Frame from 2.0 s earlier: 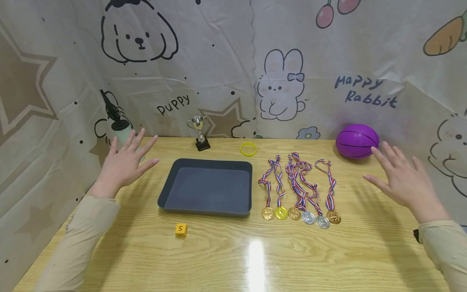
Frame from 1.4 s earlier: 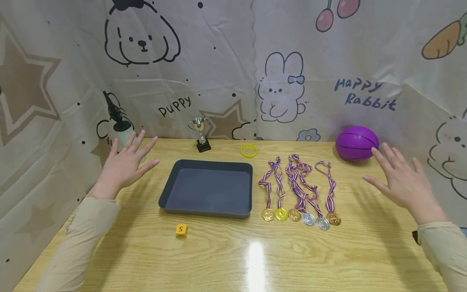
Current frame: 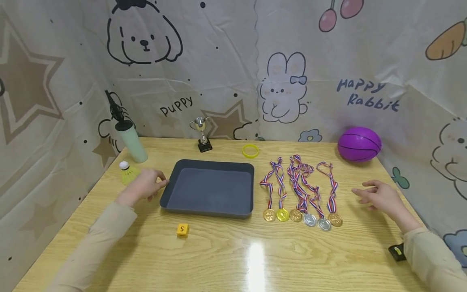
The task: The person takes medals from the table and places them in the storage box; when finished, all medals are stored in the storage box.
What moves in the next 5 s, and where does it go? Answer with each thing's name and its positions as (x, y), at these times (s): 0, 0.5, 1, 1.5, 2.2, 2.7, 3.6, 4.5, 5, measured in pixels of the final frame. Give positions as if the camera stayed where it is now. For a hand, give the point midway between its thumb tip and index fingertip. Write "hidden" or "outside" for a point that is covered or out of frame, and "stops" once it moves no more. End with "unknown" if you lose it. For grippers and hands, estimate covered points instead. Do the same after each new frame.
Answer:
bronze medal with striped ribbon: (335, 219) (335, 219) (335, 219) (335, 219) (337, 219) (341, 213) (341, 208) (302, 154) (248, 165)
right hand: (354, 185) (341, 195) (332, 199) (327, 203) (327, 205) (333, 199) (335, 194) (296, 139) (245, 149)

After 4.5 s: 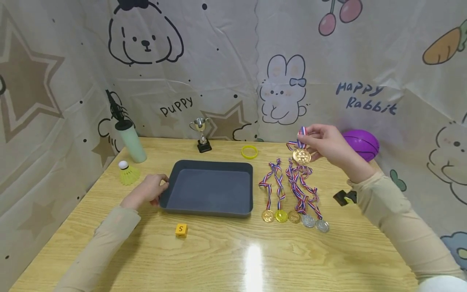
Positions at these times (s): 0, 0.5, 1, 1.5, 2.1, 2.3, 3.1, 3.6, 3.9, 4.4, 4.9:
bronze medal with striped ribbon: (301, 155) (248, 165) (234, 192) (238, 205) (238, 205) (238, 206) stops
right hand: (295, 140) (244, 150) (233, 177) (235, 190) (235, 194) (236, 195) (239, 196) (242, 196) (251, 194) (296, 189) (319, 205)

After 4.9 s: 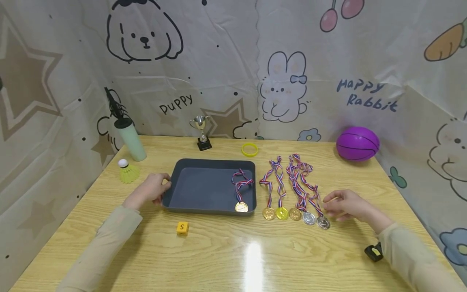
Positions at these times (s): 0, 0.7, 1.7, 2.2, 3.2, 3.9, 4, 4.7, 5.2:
silver medal with striped ribbon: (324, 222) (324, 222) (324, 220) (322, 206) (334, 180) (328, 173) (322, 174) (249, 150) (224, 165)
right hand: (320, 203) (314, 209) (318, 207) (320, 196) (333, 170) (325, 158) (318, 158) (248, 137) (225, 153)

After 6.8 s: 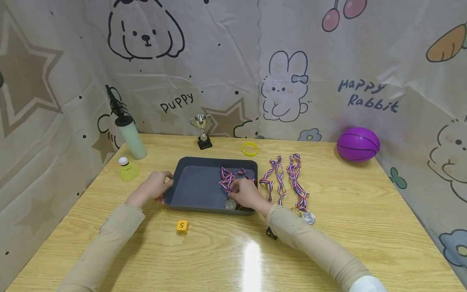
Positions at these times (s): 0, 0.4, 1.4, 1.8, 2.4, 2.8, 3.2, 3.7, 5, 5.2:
silver medal with striped ribbon: (309, 217) (309, 217) (309, 217) (309, 217) (309, 217) (309, 217) (309, 217) (309, 217) (319, 209) (320, 208)
right hand: (229, 192) (230, 194) (232, 194) (233, 194) (262, 191) (298, 189) (306, 200) (303, 205) (310, 201) (309, 199)

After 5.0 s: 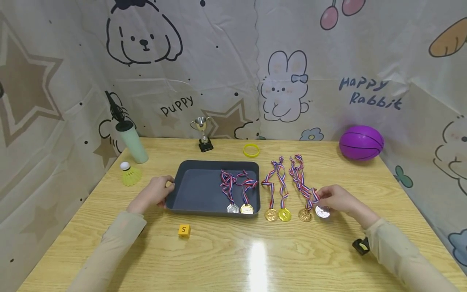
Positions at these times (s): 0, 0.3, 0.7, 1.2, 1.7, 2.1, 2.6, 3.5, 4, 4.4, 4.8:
silver medal with striped ribbon: (322, 211) (323, 210) (326, 199) (325, 183) (320, 164) (310, 156) (279, 145) (220, 141) (217, 156) (216, 180) (218, 195)
right hand: (312, 202) (312, 200) (314, 190) (316, 173) (311, 154) (300, 145) (271, 133) (216, 131) (213, 146) (213, 171) (214, 187)

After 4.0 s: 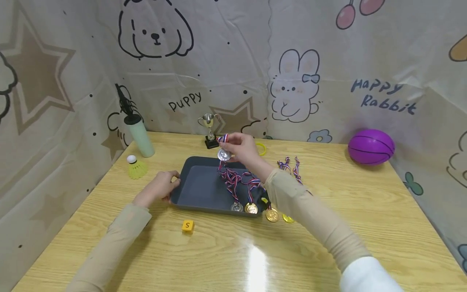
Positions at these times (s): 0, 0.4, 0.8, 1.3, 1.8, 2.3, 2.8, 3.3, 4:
silver medal with striped ribbon: (224, 154) (222, 178) (223, 193) (223, 203) stops
right hand: (221, 144) (219, 169) (220, 185) (222, 195) (222, 196) (223, 197) (225, 197) (236, 191) (288, 186)

